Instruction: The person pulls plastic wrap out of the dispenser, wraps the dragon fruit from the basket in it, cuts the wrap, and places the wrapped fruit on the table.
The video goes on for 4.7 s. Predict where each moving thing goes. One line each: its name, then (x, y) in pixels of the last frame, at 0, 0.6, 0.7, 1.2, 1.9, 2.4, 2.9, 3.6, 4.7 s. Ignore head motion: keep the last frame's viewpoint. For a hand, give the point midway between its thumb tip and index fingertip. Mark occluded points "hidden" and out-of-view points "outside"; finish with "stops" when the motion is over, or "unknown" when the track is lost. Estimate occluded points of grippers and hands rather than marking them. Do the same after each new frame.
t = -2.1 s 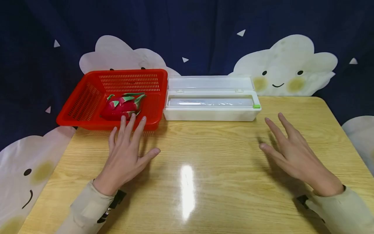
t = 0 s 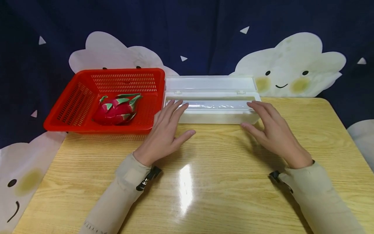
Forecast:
left hand: (192, 118) (201, 112) (199, 109) (195, 99) (193, 102) (192, 103) (191, 101) (192, 103) (190, 106)
right hand: (247, 115) (244, 111) (244, 110) (242, 105) (241, 107) (241, 109) (241, 105) (243, 103) (245, 103)

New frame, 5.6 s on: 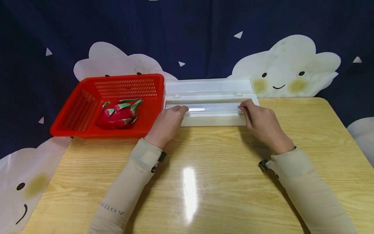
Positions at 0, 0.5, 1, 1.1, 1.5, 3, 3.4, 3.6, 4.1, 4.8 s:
clear plastic wrap: (212, 109) (210, 110) (210, 113) (210, 113) (210, 115) (209, 120) (209, 121) (209, 122) (209, 121) (210, 125)
left hand: (185, 111) (184, 117) (185, 123) (184, 124) (184, 127) (179, 135) (177, 136) (178, 136) (178, 133) (177, 139)
right hand: (243, 108) (243, 113) (242, 119) (241, 121) (243, 124) (244, 134) (245, 136) (245, 138) (245, 138) (246, 141)

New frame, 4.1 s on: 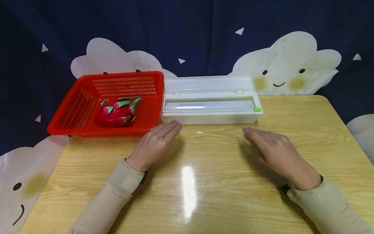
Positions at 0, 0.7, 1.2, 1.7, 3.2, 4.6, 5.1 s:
clear plastic wrap: (211, 119) (212, 122) (212, 124) (213, 127) (212, 135) (212, 141) (212, 142)
left hand: (179, 131) (178, 137) (177, 142) (177, 147) (177, 161) (176, 174) (177, 177)
right hand: (247, 135) (248, 138) (250, 143) (250, 148) (253, 163) (252, 177) (252, 179)

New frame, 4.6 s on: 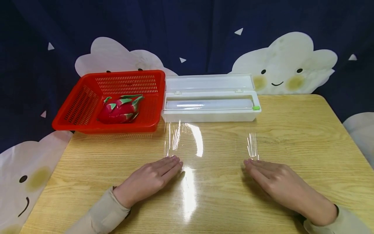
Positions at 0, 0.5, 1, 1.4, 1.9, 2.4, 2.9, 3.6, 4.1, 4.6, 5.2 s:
clear plastic wrap: (212, 136) (212, 138) (211, 140) (211, 142) (211, 144) (211, 146) (211, 147) (212, 151) (212, 154) stops
left hand: (176, 169) (178, 172) (177, 175) (178, 178) (178, 180) (177, 184) (177, 187) (178, 193) (179, 196) (180, 200) (179, 204)
right hand: (250, 171) (250, 173) (250, 174) (250, 176) (249, 180) (248, 185) (247, 189) (248, 194) (253, 200) (253, 205) (253, 209)

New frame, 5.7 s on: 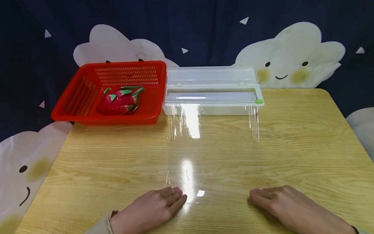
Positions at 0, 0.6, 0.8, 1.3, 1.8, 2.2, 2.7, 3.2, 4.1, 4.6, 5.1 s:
left hand: (181, 201) (180, 192) (181, 188) (179, 187) (179, 187) (184, 193) (181, 184) (181, 180) (183, 171) (189, 160) (187, 156)
right hand: (253, 217) (251, 202) (251, 193) (249, 190) (249, 187) (248, 188) (252, 188) (251, 180) (233, 159) (234, 160) (238, 156)

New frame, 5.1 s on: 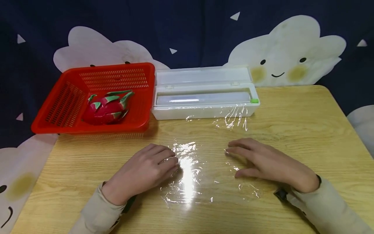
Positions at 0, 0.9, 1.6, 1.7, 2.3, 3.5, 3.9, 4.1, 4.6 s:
left hand: (178, 166) (172, 158) (159, 145) (158, 145) (150, 148) (132, 116) (130, 115) (126, 111) (121, 107)

